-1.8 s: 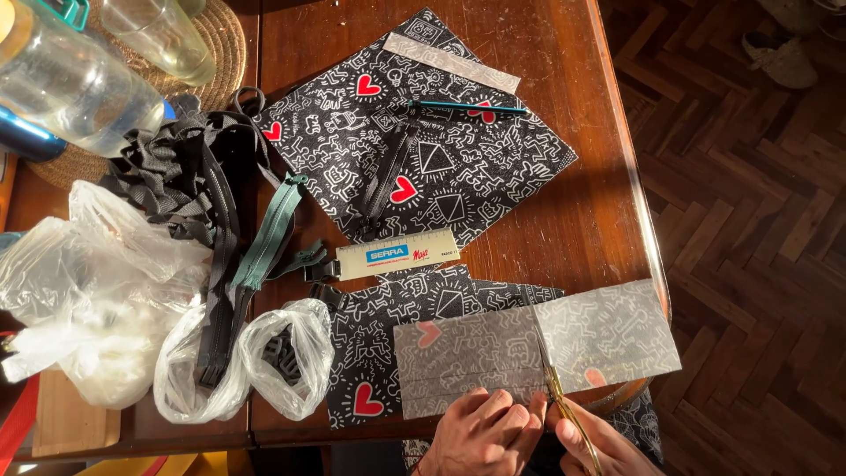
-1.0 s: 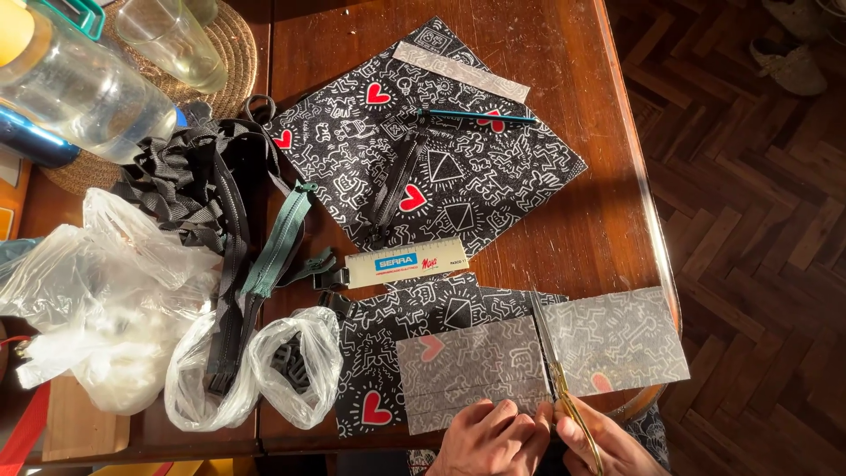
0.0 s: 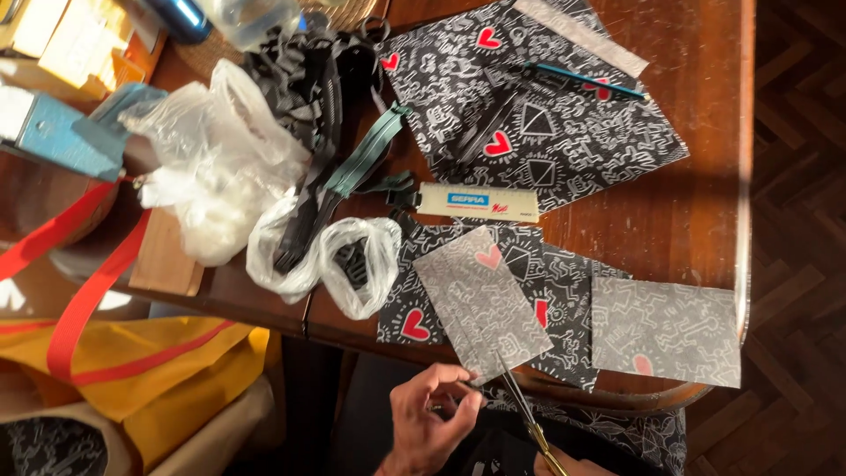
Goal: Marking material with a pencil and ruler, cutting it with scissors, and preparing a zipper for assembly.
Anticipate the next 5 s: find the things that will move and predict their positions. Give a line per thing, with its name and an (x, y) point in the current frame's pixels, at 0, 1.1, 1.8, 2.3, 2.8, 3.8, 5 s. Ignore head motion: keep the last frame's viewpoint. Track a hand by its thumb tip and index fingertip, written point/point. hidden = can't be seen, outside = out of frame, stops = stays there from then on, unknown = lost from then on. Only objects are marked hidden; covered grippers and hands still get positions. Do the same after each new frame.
gold-handled scissors: (534, 428) (535, 431) hidden hidden (555, 473) (558, 466) (565, 475)
patterned fabric piece with a heart: (481, 304) (479, 305) (584, 322) (568, 333) (565, 345) (565, 354) (575, 386)
left hand: (476, 392)/(473, 381) (494, 371)/(495, 387) (583, 386)/(577, 404) (565, 402)/(559, 414) (559, 414)/(552, 426) (562, 422)/(558, 433) (566, 421)/(552, 440)
right hand: (537, 444)/(541, 475) outside unknown

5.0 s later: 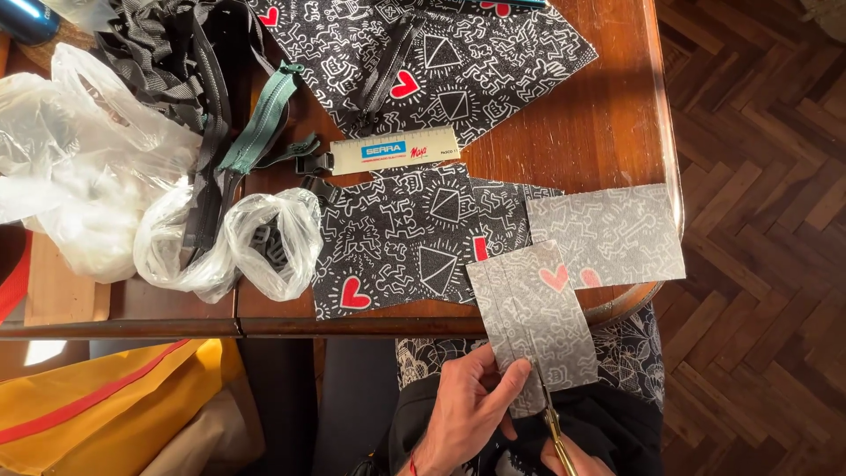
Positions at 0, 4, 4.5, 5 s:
gold-handled scissors: (551, 418) hidden hidden (526, 306)
patterned fabric piece with a heart: (531, 325) (545, 270) (527, 240) (517, 236)
left hand: (528, 362)/(519, 385) (512, 271)/(486, 258) (496, 239)/(474, 238) (486, 237)/(474, 254)

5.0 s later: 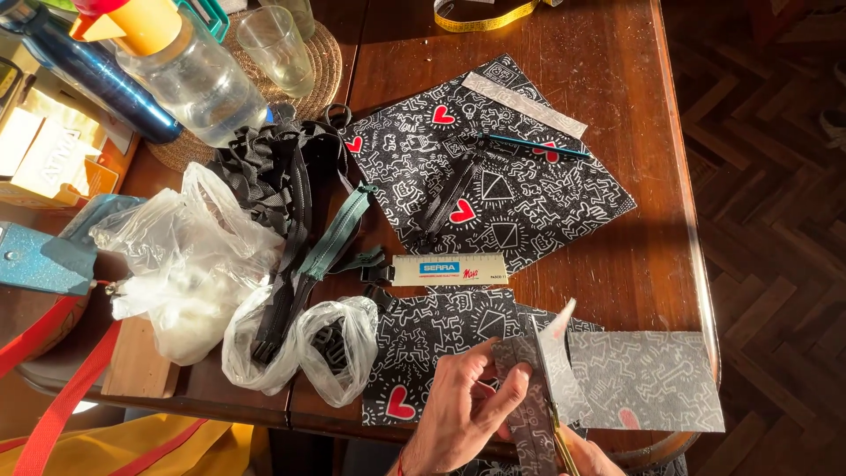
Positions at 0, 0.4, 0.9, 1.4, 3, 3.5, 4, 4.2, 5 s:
gold-handled scissors: (556, 428) (545, 400) (640, 371) hidden hidden outside outside stops
patterned fabric piece with a heart: (555, 368) (529, 350) stops
left hand: (528, 371)/(514, 381) (501, 364)/(498, 368) (412, 351)/(406, 348) (484, 474)/(461, 452) (489, 440)/(497, 473) (495, 450)/(501, 465) (501, 456)/(508, 466) (502, 454)/(506, 471) (501, 458)/(505, 475)
right hand: (527, 458)/(500, 416) (542, 441)/(515, 417) (640, 430)/(612, 394) unknown

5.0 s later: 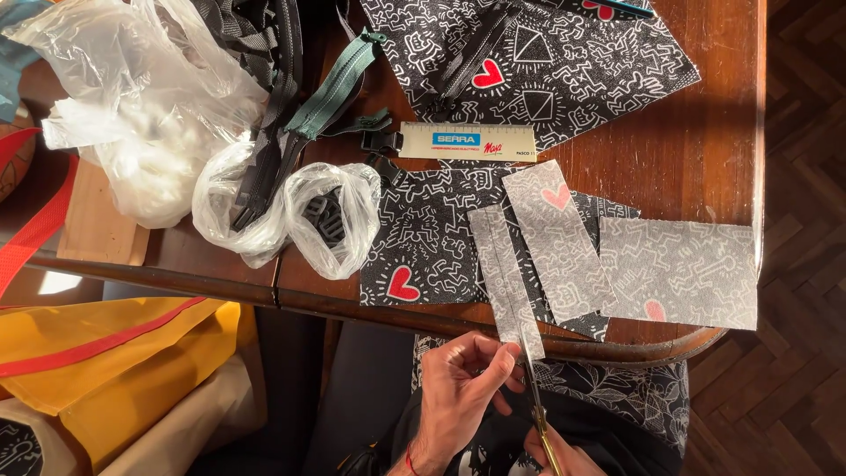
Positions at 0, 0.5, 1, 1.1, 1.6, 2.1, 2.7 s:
left hand: (511, 350)/(512, 368) (520, 355)/(519, 373) (524, 362)/(517, 383) (525, 362)/(517, 384) (520, 342)/(523, 367) (533, 358)/(528, 377) (531, 363)/(526, 383)
right hand: (518, 469)/(527, 447) (531, 466)/(534, 455) (536, 468)/(524, 443) (524, 467)/(519, 425) (533, 451)/(541, 463) (527, 452)/(529, 458) (530, 453)/(534, 461)

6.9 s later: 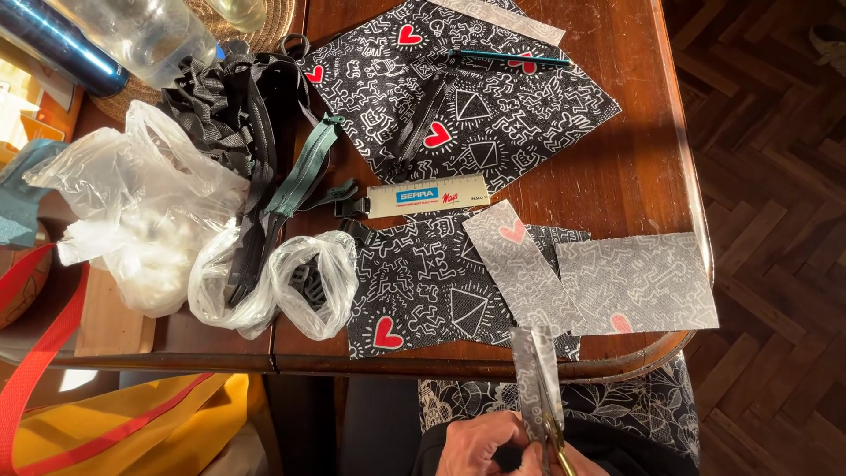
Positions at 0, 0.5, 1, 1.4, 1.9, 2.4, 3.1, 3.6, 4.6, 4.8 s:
gold-handled scissors: hidden hidden hidden (548, 412) (598, 358) (590, 189) (561, 158) stops
short black zipper: (422, 119) (422, 119) (422, 119) (422, 119) (422, 119) (422, 119) (422, 119) (422, 119) (371, 121) (408, 132)
narrow patterned fabric strip: hidden hidden hidden hidden (481, 349) (450, 309) (439, 189) (429, 135) (441, 122) (394, 90)
narrow patterned fabric strip: hidden hidden hidden hidden (524, 352) (468, 319) (425, 307) stops
left hand: (533, 444)/(524, 460) (528, 442)/(517, 460) (531, 438)/(523, 457) (523, 445)/(514, 456) (500, 403)/(498, 421) (442, 363)/(438, 360) (426, 207)/(422, 208) (412, 162)/(403, 162) (389, 130)/(372, 119) (387, 106)/(373, 90)

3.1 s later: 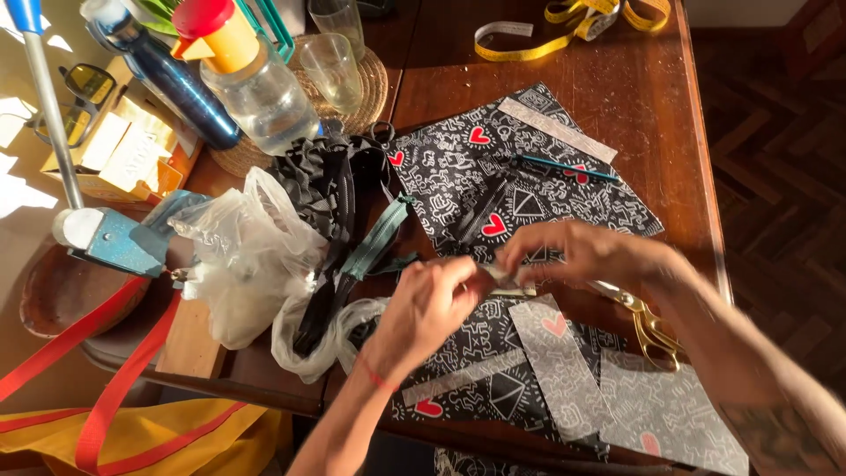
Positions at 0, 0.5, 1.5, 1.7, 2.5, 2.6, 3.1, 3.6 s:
short black zipper: (481, 209) (481, 209) (448, 213) (486, 237) (510, 322) (498, 294) (528, 335) (528, 301)
narrow patterned fabric strip: (494, 274) (486, 218) (504, 219) (475, 197) (553, 295) (554, 320) (548, 293) (557, 273)
left hand: (479, 286)/(476, 287) (468, 240)/(460, 238) (459, 219)/(446, 207) (468, 210)/(457, 194) (501, 274)/(496, 258) (484, 277)/(487, 265) (518, 299)/(516, 294) (556, 329)/(545, 288)
right hand: (518, 278)/(502, 273) (502, 203)/(504, 202) (466, 223)/(464, 209) (476, 220)/(483, 212) (553, 299)/(560, 300) (561, 314)/(568, 314) (548, 283)/(564, 296) (557, 255)/(555, 224)

